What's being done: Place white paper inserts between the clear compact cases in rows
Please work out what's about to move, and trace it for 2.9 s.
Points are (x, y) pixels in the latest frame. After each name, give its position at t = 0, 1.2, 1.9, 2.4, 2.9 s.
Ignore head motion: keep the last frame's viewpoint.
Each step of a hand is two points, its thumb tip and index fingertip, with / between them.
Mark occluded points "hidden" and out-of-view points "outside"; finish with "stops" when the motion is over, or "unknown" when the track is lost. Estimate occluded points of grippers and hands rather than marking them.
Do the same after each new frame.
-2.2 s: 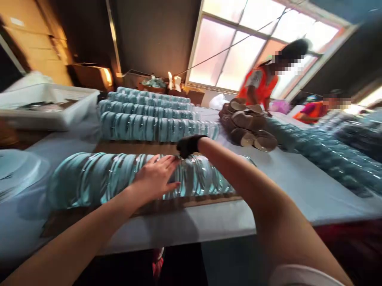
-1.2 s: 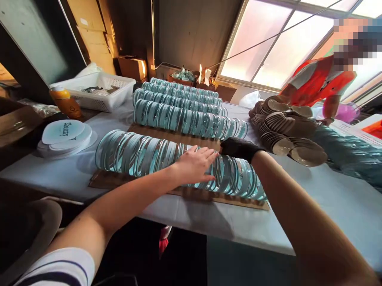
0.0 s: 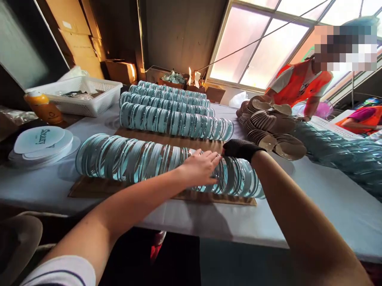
left hand: (220, 179)/(222, 155) (215, 181)/(219, 156) (236, 184)/(238, 160) (234, 183)/(238, 160) (248, 190)/(256, 168)
right hand: (226, 152)/(226, 154) (226, 202)/(224, 199) (236, 154)/(237, 156) (238, 205)/(236, 203) (249, 153)/(250, 154)

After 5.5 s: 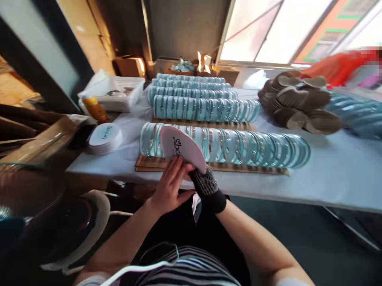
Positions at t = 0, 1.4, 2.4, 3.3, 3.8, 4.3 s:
bunch of white paper inserts: (183, 149) hidden (216, 200) (228, 210) (209, 170) (238, 159)
left hand: (189, 188)/(186, 165) (192, 181)/(202, 171) (201, 196)/(204, 193) (211, 206)/(224, 193) (200, 176)/(201, 179) (231, 163)/(224, 157)
right hand: (185, 163)/(182, 160) (206, 180)/(203, 174) (229, 192)/(215, 186) (240, 197)/(221, 187) (224, 183)/(231, 165) outside/(374, 198)

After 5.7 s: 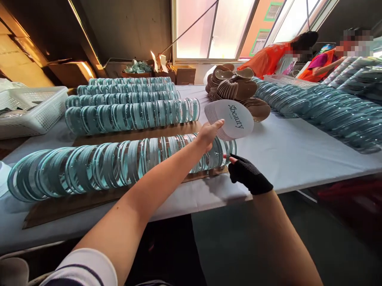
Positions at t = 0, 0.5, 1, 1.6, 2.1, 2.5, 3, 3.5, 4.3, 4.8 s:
bunch of white paper inserts: (230, 120) (213, 126) (208, 113) (210, 120) (210, 116) (196, 121) (190, 116) (190, 118) (189, 115) (170, 112)
white paper insert: hidden (226, 125) (233, 173) (216, 148) hidden hidden hidden hidden hidden hidden
white paper insert: hidden hidden hidden hidden hidden (249, 116) (199, 152) (202, 155) hidden hidden
left hand: (224, 120)/(228, 118) (213, 134)/(217, 138) (200, 114)/(203, 113) (204, 119)/(207, 117) (204, 120)/(207, 118) (192, 124)/(195, 125) (184, 118)/(186, 115) (185, 119)/(188, 117) (186, 120)/(189, 119) (167, 117)/(171, 118)
right hand: (230, 156)/(223, 158) (234, 140)/(249, 124) (241, 175)/(245, 177) (218, 154)/(218, 155) (235, 135)/(241, 126) (251, 141)/(283, 125) (205, 160)/(206, 148) (203, 156)/(207, 159) (215, 135)/(224, 125) unknown

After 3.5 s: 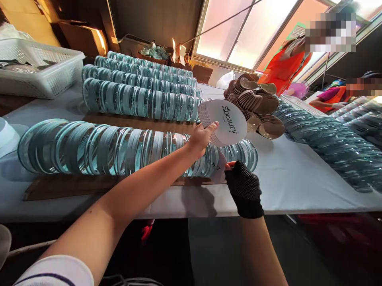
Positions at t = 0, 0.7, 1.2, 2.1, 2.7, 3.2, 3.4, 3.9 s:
bunch of white paper inserts: (223, 122) (224, 120) (211, 112) (202, 119) (200, 117) (199, 117) (201, 116) (192, 114)
left hand: (217, 122)/(221, 120) (220, 124)/(223, 124) (206, 117)/(210, 118) (197, 117)/(201, 116) (195, 116)/(200, 113) (196, 117)/(200, 117) (198, 118)/(201, 120) (185, 118)/(189, 121)
right hand: (226, 163)/(226, 166) (248, 147)/(255, 137) unknown

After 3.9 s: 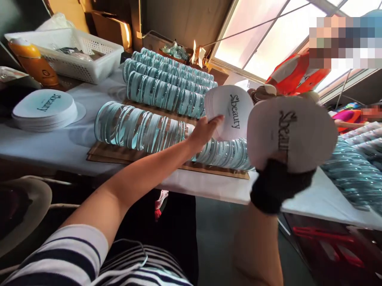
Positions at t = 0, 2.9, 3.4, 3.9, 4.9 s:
bunch of white paper inserts: (229, 113) (206, 99) (203, 99) (200, 100) (194, 102)
white paper insert: hidden (219, 98) (288, 121) (192, 142) hidden
left hand: (223, 116)/(224, 119) (206, 107)/(208, 108) (199, 103)/(201, 102) unknown
right hand: (261, 151)/(276, 149) (219, 122)/(248, 98) (258, 141)/(279, 144) (193, 152)/(197, 150) (213, 117)/(227, 101)

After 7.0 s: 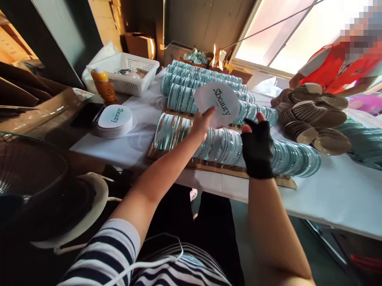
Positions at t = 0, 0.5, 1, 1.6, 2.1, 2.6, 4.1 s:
bunch of white paper inserts: (217, 104) (207, 99) (203, 103) (198, 99) (190, 91) (199, 96) (185, 97)
white paper insert: hidden (261, 113) (204, 149) (199, 140) (199, 142) hidden hidden
left hand: (215, 106)/(214, 106) (206, 103)/(206, 102) (201, 102)/(200, 104) (193, 97)/(194, 94) (180, 93)/(187, 91) (195, 100)/(196, 97) (181, 96)/(181, 94)
right hand: (238, 130)/(244, 120) (248, 134)/(263, 122) (208, 152)/(210, 138) (201, 145)/(202, 147) (200, 147)/(199, 149) unknown

